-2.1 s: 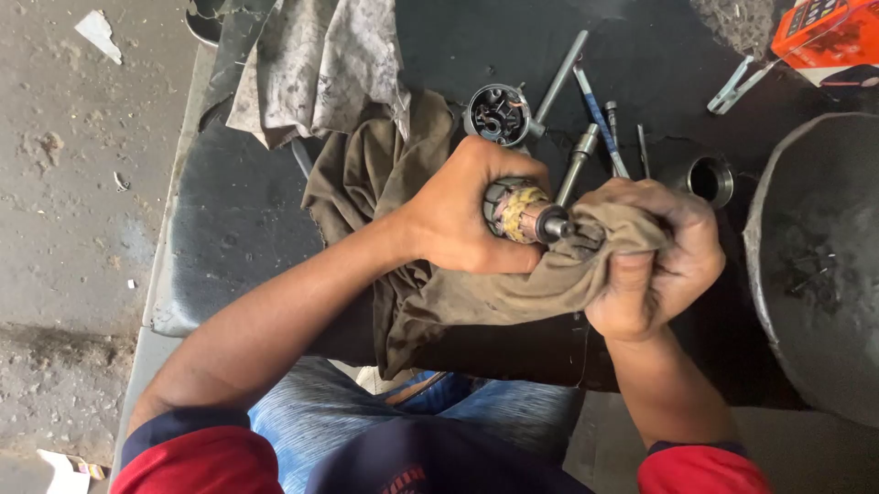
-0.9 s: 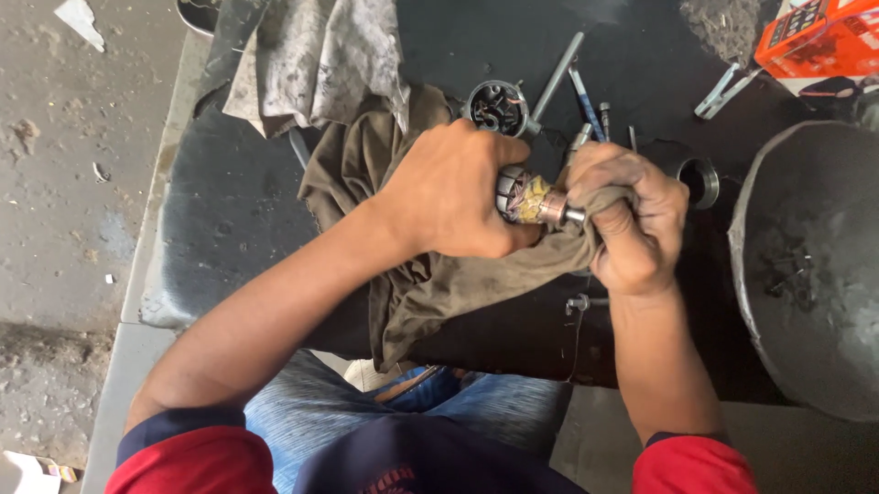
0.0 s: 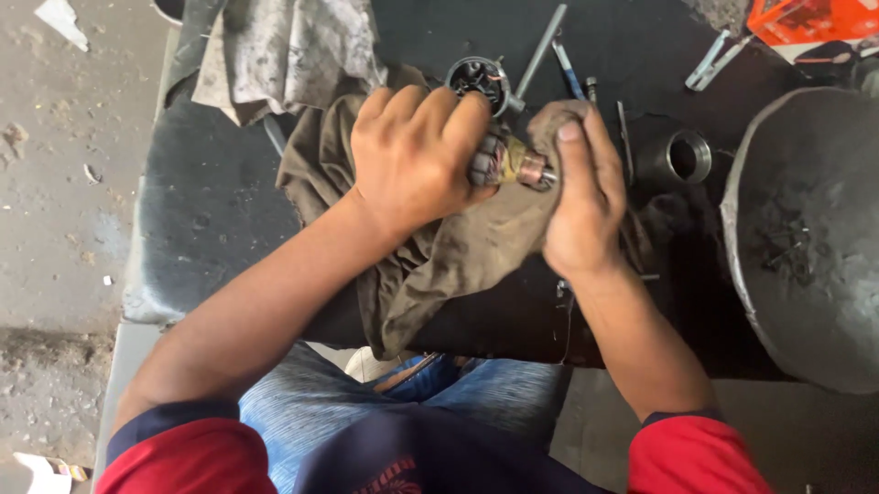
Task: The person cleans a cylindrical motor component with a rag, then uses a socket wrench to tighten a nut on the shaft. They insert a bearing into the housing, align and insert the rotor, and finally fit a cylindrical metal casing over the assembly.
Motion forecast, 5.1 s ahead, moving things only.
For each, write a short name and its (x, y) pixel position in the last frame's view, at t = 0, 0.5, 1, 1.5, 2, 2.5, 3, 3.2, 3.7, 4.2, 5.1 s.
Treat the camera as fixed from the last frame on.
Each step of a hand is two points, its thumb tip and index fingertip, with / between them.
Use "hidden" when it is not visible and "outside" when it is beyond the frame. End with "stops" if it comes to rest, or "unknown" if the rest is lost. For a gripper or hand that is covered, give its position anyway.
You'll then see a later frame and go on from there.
motor rotor with copper windings: (494, 161) (466, 135) (487, 226) (489, 237) (493, 247) (493, 247) (481, 224) (481, 193) (476, 162) (506, 141) (495, 146)
olive-brown rag: (439, 247) (434, 257) (396, 275) (393, 280) (382, 278) (378, 281) (388, 277) (413, 270) (429, 265) (429, 259) (429, 254)
left hand: (498, 170)/(467, 118) (492, 164)/(484, 129) (498, 281)/(526, 248) (491, 294)/(531, 257) (498, 300)/(512, 260) (492, 297)/(510, 254) (468, 270)/(476, 241) (474, 234)/(476, 201) (480, 166)/(442, 138) (499, 151)/(495, 87) (485, 129)/(481, 94)
right hand: (573, 125)/(542, 142) (589, 189)/(598, 183) (587, 232)/(607, 208) (580, 251)/(603, 223) (566, 246)/(582, 225) (577, 254)/(581, 229) (548, 247)/(536, 229) (542, 202)/(536, 182) (529, 182)/(545, 169) (570, 148)/(570, 139) (557, 161)/(553, 166)

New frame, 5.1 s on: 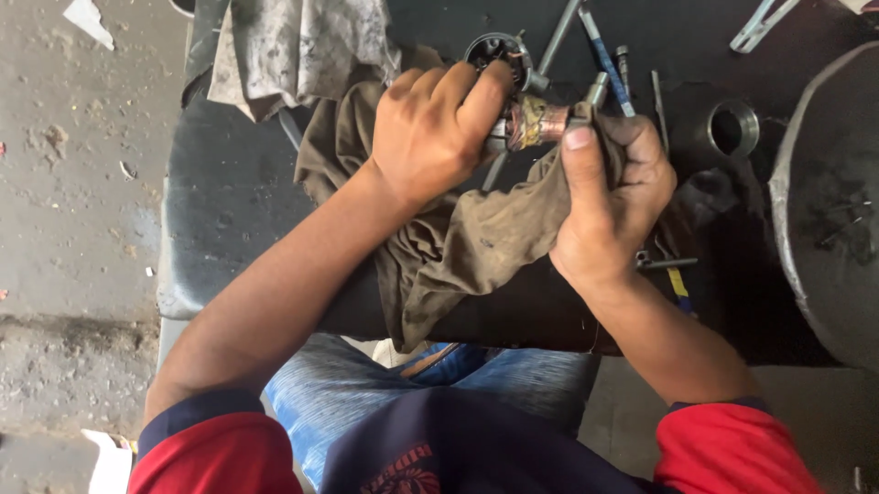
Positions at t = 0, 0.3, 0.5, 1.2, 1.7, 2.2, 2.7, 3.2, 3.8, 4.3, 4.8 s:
motor rotor with copper windings: (514, 123) (455, 72) (476, 133) (500, 166) (510, 147) (523, 158) (514, 165) (527, 187) (514, 147) (524, 176) (533, 205)
olive-brown rag: (446, 240) (430, 249) (447, 245) (444, 254) (451, 248) (442, 252) (442, 256) (433, 261) (429, 242) (402, 180) (402, 180)
left hand: (503, 105)/(497, 68) (494, 96)/(468, 56) (504, 174)/(508, 141) (511, 202)/(506, 165) (502, 169)/(482, 112) (499, 167)/(499, 125) (559, 218)/(555, 165) (562, 239)/(562, 196) (548, 181)/(553, 122) (560, 214)/(551, 161) (557, 239)/(556, 187)
right hand: (580, 137)/(576, 142) (534, 243)/(549, 226) (640, 212)/(659, 167) (574, 178)/(577, 183) (560, 169)/(595, 170) (574, 178)/(599, 164) (515, 273)/(538, 265) (516, 283)/(533, 272) (427, 298)/(441, 277) (458, 344)/(465, 304) (440, 352)/(449, 326)

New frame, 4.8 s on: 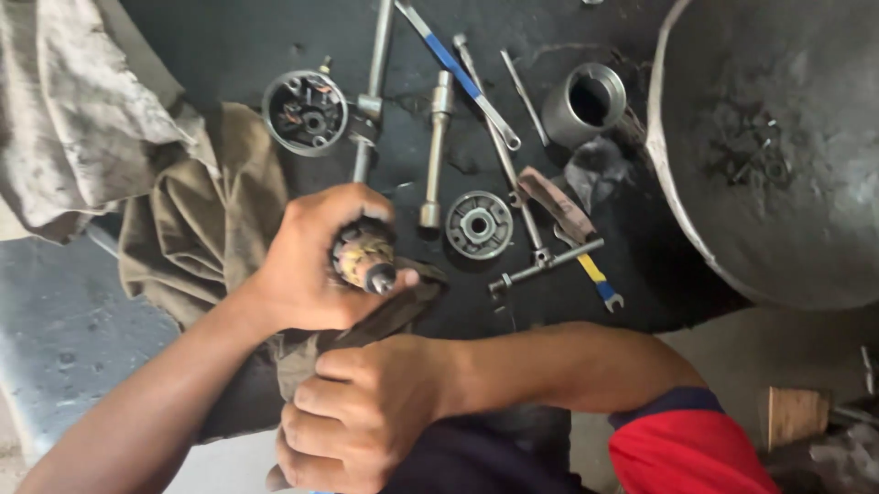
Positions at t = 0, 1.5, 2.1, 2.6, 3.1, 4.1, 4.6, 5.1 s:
motor rotor with copper windings: (364, 252) (338, 245) (353, 234) (369, 241) (368, 241) (360, 271) (370, 274) (355, 264)
thin metal rod: (525, 97) (576, 60) (456, 227) (468, 203) (488, 196) (509, 303) (512, 267) (502, 281)
left hand: (409, 278)/(383, 225) (361, 292)/(368, 244) (369, 284)/(385, 239) (372, 298)/(407, 245) (369, 307)/(403, 261) (368, 319)/(379, 265) (370, 317)/(382, 276) (364, 312)/(375, 258)
right hand: (292, 462)/(295, 429) (518, 33)/(539, 22) (381, 271)/(399, 228) (387, 233)/(397, 216) (421, 221)/(416, 195) (414, 332)/(423, 315) (389, 285)/(407, 275) (386, 304)/(396, 278)

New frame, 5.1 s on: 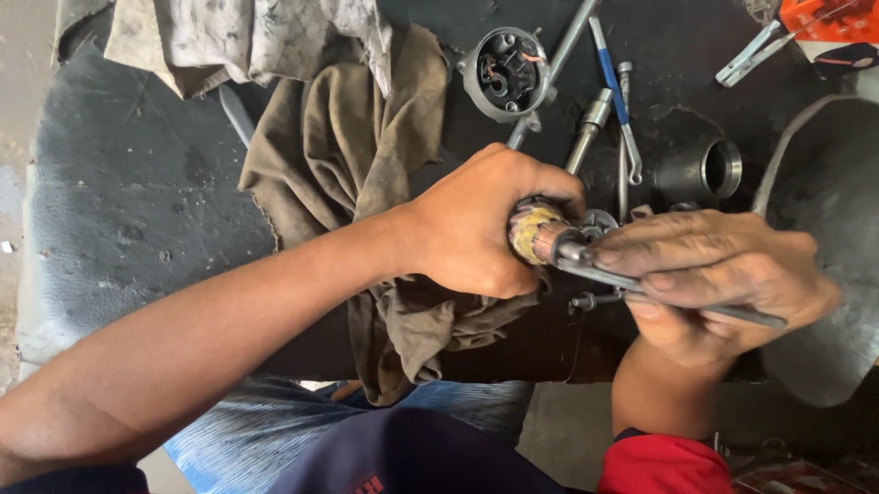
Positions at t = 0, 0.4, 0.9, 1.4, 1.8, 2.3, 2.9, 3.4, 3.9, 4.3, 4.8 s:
motor rotor with copper windings: (538, 231) (540, 246) (552, 225) (563, 195) (633, 174) (608, 136) (654, 169) (681, 208) (732, 204) (601, 150) (702, 129)
stained white rag: (247, 38) (247, 38) (247, 38) (247, 38) (247, 38) (247, 38) (247, 38) outside outside (528, 90) (526, 125)
thin metal rod: (673, 294) (741, 295) (728, 110) (669, 116) stops
left hand: (529, 279)/(565, 233) (527, 288)/(566, 251) (529, 254)/(562, 180) (520, 204)/(575, 117) (578, 176)/outside (560, 163)/(642, 64) (506, 405)/(426, 284) outside outside (537, 133)/(575, 103) (554, 139)/(598, 84)
right hand: (630, 283)/(644, 263) (718, 302)/(732, 292) (680, 110)/(721, 91) (562, 250)/(570, 175) (646, 207)/(663, 147) (600, 176)/(593, 107) (752, 153)/(591, 157) (763, 192)/(637, 194) (798, 264)/(717, 167) (599, 207)/(626, 124) (708, 185)/(751, 96)

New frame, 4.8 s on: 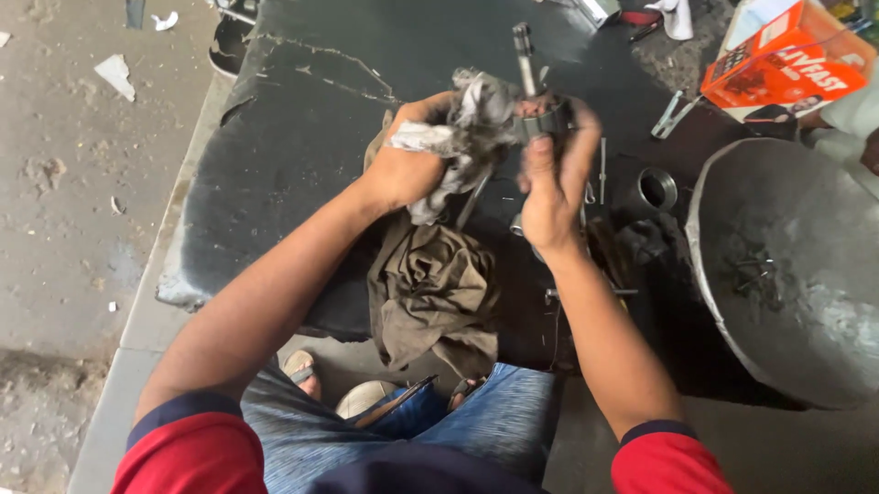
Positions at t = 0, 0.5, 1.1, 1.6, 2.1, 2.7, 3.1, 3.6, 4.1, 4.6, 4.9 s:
motor rotor with copper windings: (541, 121) (473, 144) (485, 138) (594, 113) (499, 148) (494, 141) (534, 118) (485, 147) (498, 142) (553, 112) (544, 131)
stained white rag: (456, 137) (453, 133) (448, 150) (458, 155) (442, 166) (453, 155) (454, 168) (438, 179) (437, 182) (419, 153) (368, 114)
left hand: (468, 139)/(485, 112) (472, 141)/(488, 121) (463, 143)/(462, 137) (460, 148)/(486, 128) (469, 163)/(475, 149) (469, 163)/(478, 127) (472, 171)/(487, 138) (465, 171)/(476, 150) (467, 170)/(483, 141) (436, 134)/(440, 113) (339, 97)/(338, 93)
right hand: (548, 143)/(566, 105) (489, 158)/(485, 123) (483, 158)/(505, 109) (628, 108)/(586, 81) (479, 169)/(500, 113) (496, 152)/(502, 106) (513, 140)/(545, 93) (479, 165)/(489, 122) (488, 164)/(513, 110) (586, 117)/(557, 94) (583, 122)/(532, 106)

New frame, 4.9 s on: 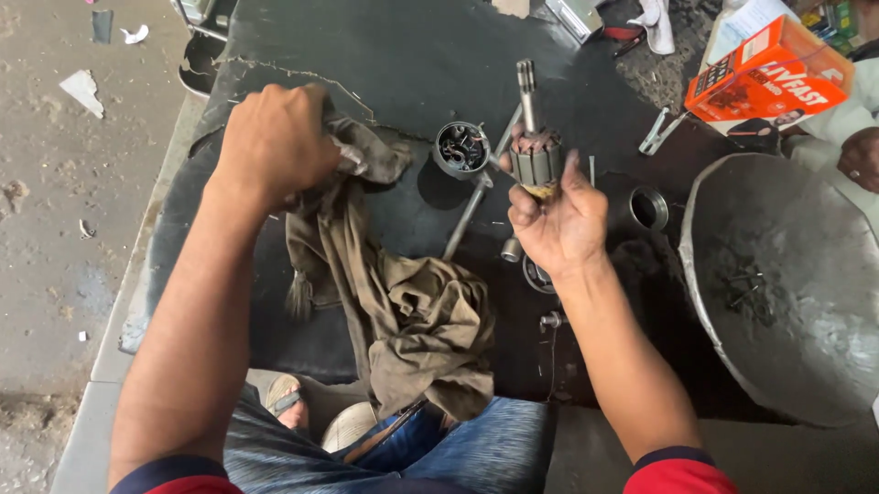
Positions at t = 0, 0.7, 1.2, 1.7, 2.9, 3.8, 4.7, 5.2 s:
motor rotor with copper windings: (537, 161) (554, 162) (563, 162) (575, 161) (547, 157) (495, 193) (514, 260) (524, 264)
stained white rag: (350, 148) (294, 149) stops
round motor brush housing: (461, 148) (461, 148) (461, 148) (461, 148) (449, 178) hidden (502, 190) (502, 190)
left hand: (318, 135)/(317, 129) (339, 96)/(322, 44) (422, 181)/(404, 119) (429, 193)/(409, 121) (431, 233)/(443, 123) (528, 226)/(502, 142) (536, 290)/(522, 232) (548, 291)/(531, 237)
right hand: (578, 151)/(524, 135) (589, 157)/(539, 135) (591, 179)/(562, 147) (596, 180)/(569, 139) (575, 168)/(546, 155) (508, 174)/(478, 180) (641, 309)/(649, 315) (661, 306)/(662, 311)

